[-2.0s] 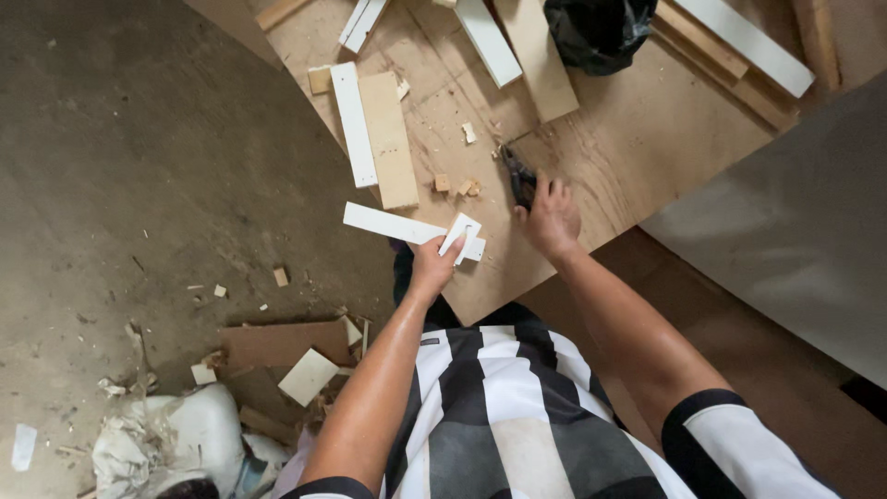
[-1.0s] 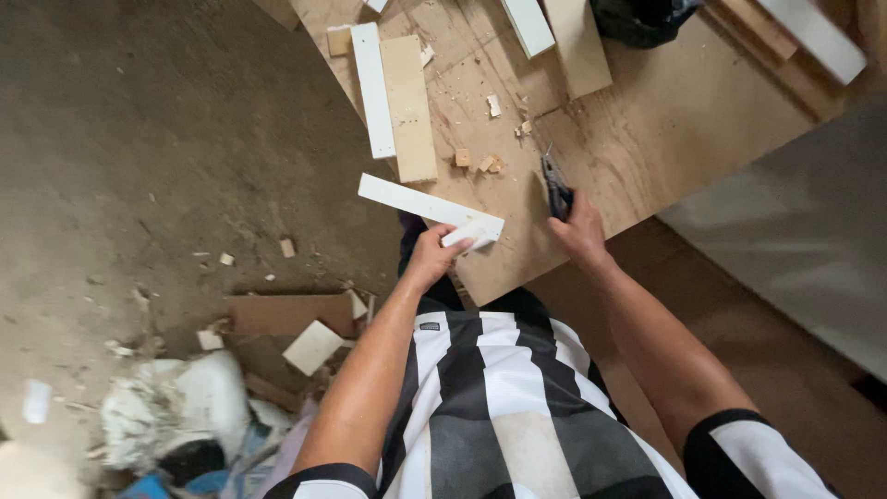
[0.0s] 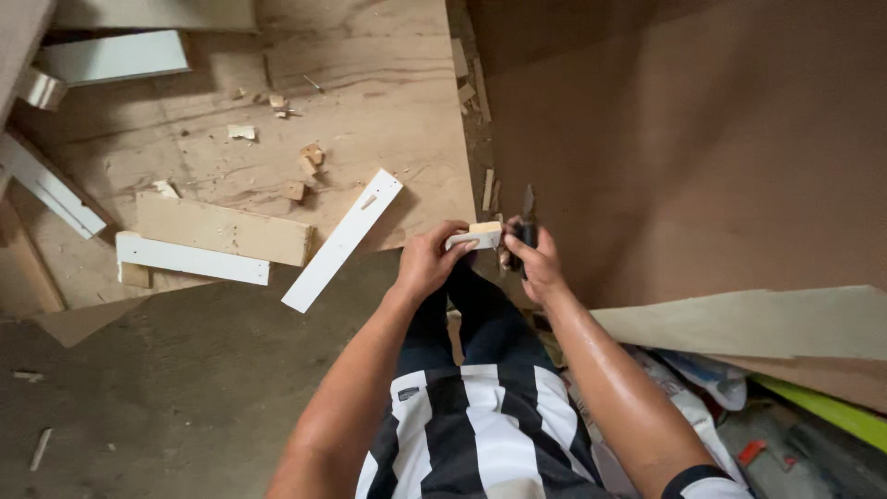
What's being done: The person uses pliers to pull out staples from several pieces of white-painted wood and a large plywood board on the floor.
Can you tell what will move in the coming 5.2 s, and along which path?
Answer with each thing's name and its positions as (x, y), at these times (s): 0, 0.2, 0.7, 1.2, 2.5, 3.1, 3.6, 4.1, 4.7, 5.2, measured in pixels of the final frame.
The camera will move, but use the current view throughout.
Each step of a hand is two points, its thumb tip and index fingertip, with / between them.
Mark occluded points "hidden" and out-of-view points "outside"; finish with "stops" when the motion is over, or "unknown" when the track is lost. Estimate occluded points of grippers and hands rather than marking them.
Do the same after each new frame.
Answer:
black-handled pliers: (527, 229) (516, 229) (509, 226) (506, 230) (479, 219) (517, 194) (520, 162) (472, 165) (490, 156) (465, 163)
short white-painted wood block: (475, 237) (475, 237) (481, 226) (473, 211) (466, 206) (469, 197) (466, 170) (460, 161) (454, 150) (454, 151)
left hand: (474, 244)/(466, 226) (475, 243)/(466, 224) (477, 183)/(471, 159) (459, 177)/(457, 145) (447, 164)/(445, 139) (459, 154)/(455, 138) (443, 114)/(430, 87) (433, 116)/(428, 75) (429, 96)/(422, 58) (431, 96)/(423, 71)
right hand: (509, 237)/(513, 224) (493, 243)/(502, 230) (484, 233)/(498, 227) (486, 250)/(518, 223) (471, 252)/(492, 238) (483, 198)/(494, 194) (481, 167)/(499, 163) (468, 194)/(487, 175) (463, 178)/(491, 167) (465, 201)/(483, 185)

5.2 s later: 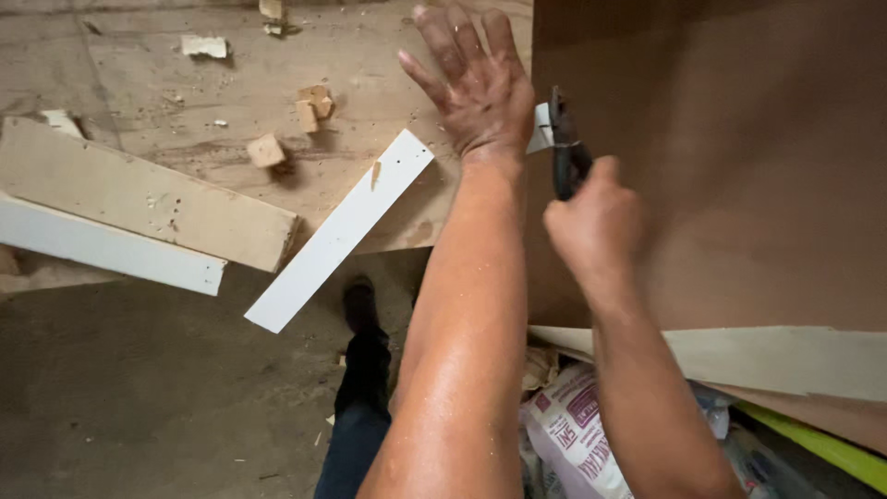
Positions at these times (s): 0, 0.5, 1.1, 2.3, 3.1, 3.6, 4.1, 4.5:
black-handled pliers: (565, 146) (677, 134) (638, 124) (631, 128) (556, 193) (405, 132) (337, 179) (259, 361)
short white-painted wood block: (539, 128) (539, 126) (541, 129) (554, 126) (509, 177) (348, 124) (325, 168) (103, 459)
left hand: (496, 50)/(481, 11) (488, 53)/outside (494, 45)/outside (573, 139)/(560, 74) (486, 127)/(504, 129) (304, 127)/(325, 80) (226, 201)/(313, 73) outside/(108, 268)
right hand: (571, 199)/(597, 174) (616, 171)/(658, 152) (616, 169)/(641, 161) (647, 132)/(625, 151) (577, 218)/(583, 215) (476, 260)/(446, 124) (440, 273)/(351, 132) (409, 406)/(248, 321)

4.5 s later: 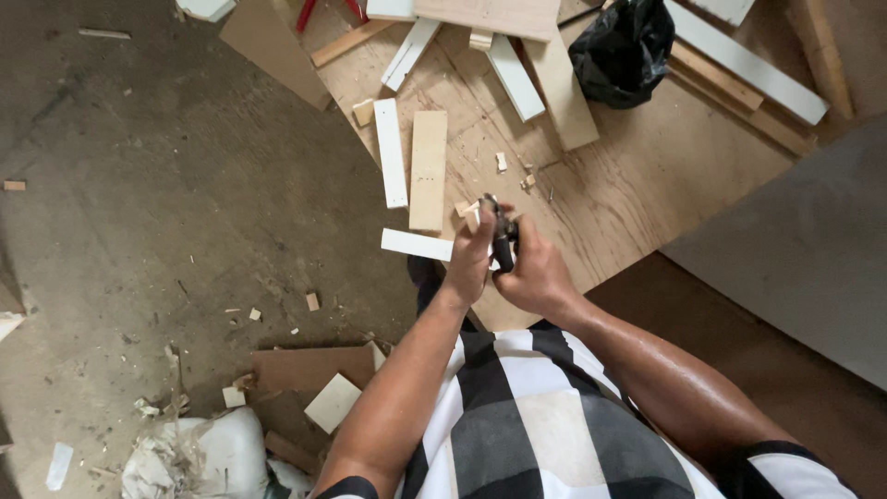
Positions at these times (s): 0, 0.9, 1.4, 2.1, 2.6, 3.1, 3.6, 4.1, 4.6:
black-handled pliers: (500, 236) (491, 273) (493, 272) (518, 254) (518, 274) (503, 271) (525, 235) (522, 217) (528, 194)
short white-painted wood block: (478, 220) (470, 266) (462, 275) (498, 271) (494, 269) (483, 260) (429, 235) (419, 244) (410, 263)
left hand: (484, 214)/(508, 213) (512, 267)/(510, 272) (490, 275)/(500, 271) (468, 240)/(523, 265) (518, 299)/(514, 297) (503, 281)/(502, 287) (453, 244)/(451, 227) (405, 211)/(427, 222) (417, 237)/(415, 243)
right hand: (499, 265)/(513, 231) (509, 313)/(501, 267) (519, 323)/(519, 281) (539, 268)/(526, 227) (551, 293)/(546, 258) (533, 289)/(509, 245) (546, 262)/(529, 230) (523, 247)/(532, 223) (511, 221)/(540, 210)

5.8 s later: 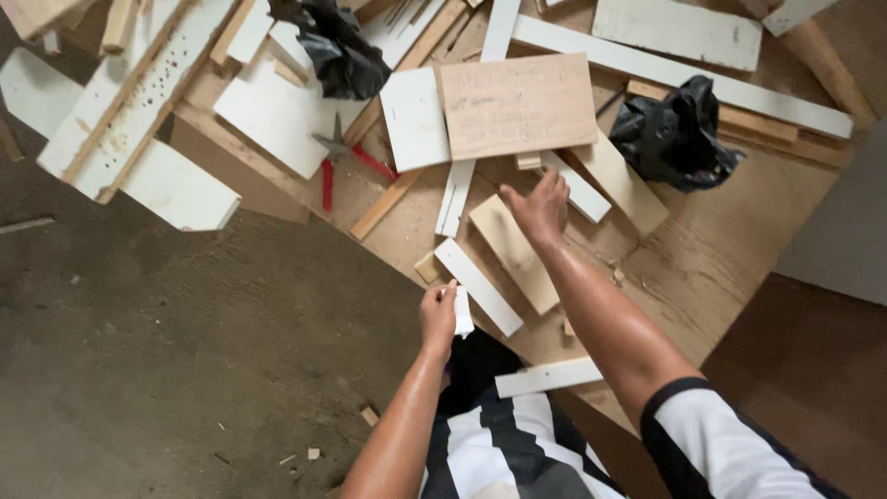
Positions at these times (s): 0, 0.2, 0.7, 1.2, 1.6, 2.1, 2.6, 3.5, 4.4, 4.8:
short white-painted wood block: (462, 310) (464, 303) hidden hidden hidden hidden (543, 282) stops
rectangular plywood board: (518, 105) (518, 109) (571, 103) (495, 206) (443, 260) (434, 251) (407, 229) (387, 280) (361, 301) (340, 313)
white-faced wooden batten: (528, 161) (529, 160) (526, 147) (473, 252) (450, 284) (426, 269) (384, 232) (384, 283) (424, 332) (409, 327)
thick brown wooden beam: hidden hidden (361, 49) (361, 49) (361, 49) (361, 49) (361, 49) (361, 49) (491, 182) (359, 364)
left hand: (453, 284)/(455, 291) (455, 277)/(454, 279) (466, 208)/(447, 204) (417, 229)/(401, 226) (385, 249)/(384, 261) (371, 258)/(315, 266) (410, 255)/(376, 266) (377, 312)/(348, 310) (386, 321)/(416, 317) (372, 330)/(394, 324)
right hand: (502, 190)/(548, 170) (510, 167)/(547, 157) (565, 194)/(555, 200) (529, 282)/(500, 291) (534, 247)/(568, 224) (524, 226)/(505, 236) (482, 242)/(468, 246) (567, 7)/(641, 26) (626, 96)/(607, 82) (525, 281)/(520, 246)

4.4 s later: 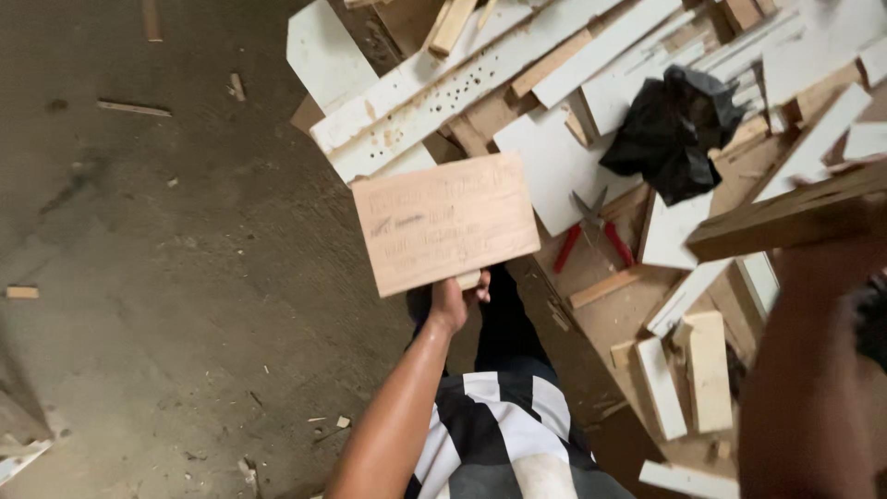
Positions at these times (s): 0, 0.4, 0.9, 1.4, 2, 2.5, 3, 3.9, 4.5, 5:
rectangular plywood board: (446, 222) (419, 219) (383, 238) (356, 259) (374, 233) (372, 235) (372, 228) (372, 219) (344, 244) (419, 321)
white-faced wooden batten: (468, 280) (444, 275) (400, 302) (388, 249) stops
thick brown wooden beam: (804, 215) (663, 342) (443, 467) (410, 385) (346, 335) (401, 370) (403, 349) (372, 361) (495, 444) (603, 426)
small square wood scrap: hidden hidden hidden hidden hidden hidden hidden hidden (346, 231) (414, 301)
left hand: (453, 253)/(481, 265) (431, 252)/(456, 259) (379, 293)/(391, 315) (402, 273)/(417, 243) (398, 235)/(417, 217) (402, 228)/(418, 213) (400, 224)/(417, 209) (357, 275)/(364, 210) (312, 249)/(322, 230) (375, 327)/(387, 308)
right hand: (869, 190)/(851, 162) (651, 307)/(664, 271) (493, 409)/(514, 363) (418, 391)/(451, 363) (300, 364)/(355, 348) (317, 356)/(348, 359) (314, 359)/(344, 363) (327, 393)/(370, 397) (457, 400)/(505, 395) (529, 361)/(567, 351)

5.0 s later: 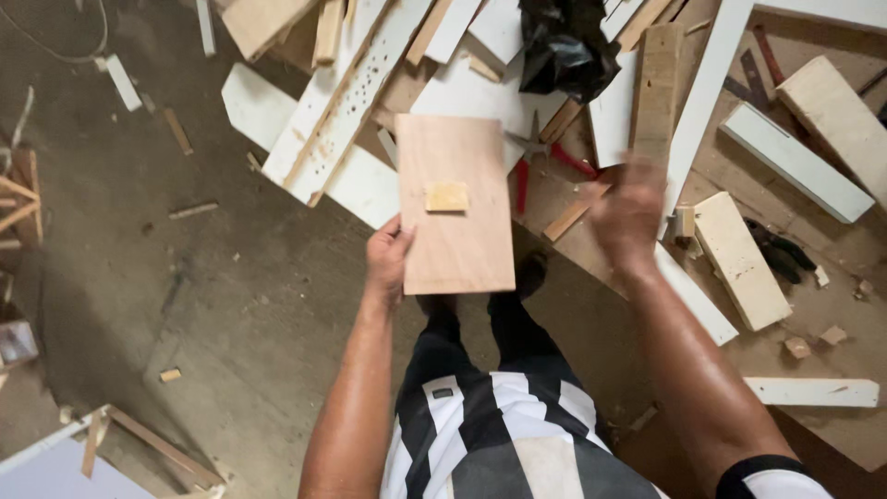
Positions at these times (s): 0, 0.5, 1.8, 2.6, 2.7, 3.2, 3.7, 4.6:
black-handled pliers: (780, 251) (780, 251) (780, 251) (780, 251) (780, 251) (780, 251) (780, 251) (751, 193)
rectangular plywood board: (455, 205) (512, 247) (530, 225) (526, 221) (528, 228) (524, 211) (519, 231) (593, 260)
thick brown wooden beam: (654, 118) (623, 109) stops
small square wood scrap: (446, 197) (498, 233) (520, 210) (516, 203) (516, 208) (558, 185) (551, 131) (551, 131)
left hand: (414, 226)/(420, 208) (471, 242)/(478, 232) (493, 208)/(496, 214) (481, 222)/(485, 208) (481, 224)/(484, 212) (471, 212)/(474, 201) (494, 254)/(484, 230) (571, 290)/(559, 268)
right hand: (590, 192)/(625, 157) (489, 246)/(500, 224) (519, 222)/(533, 219) (505, 232)/(524, 195) (507, 238)/(528, 203) (543, 163)/(561, 158) (645, 208)/(661, 207) (749, 205)/(774, 186)

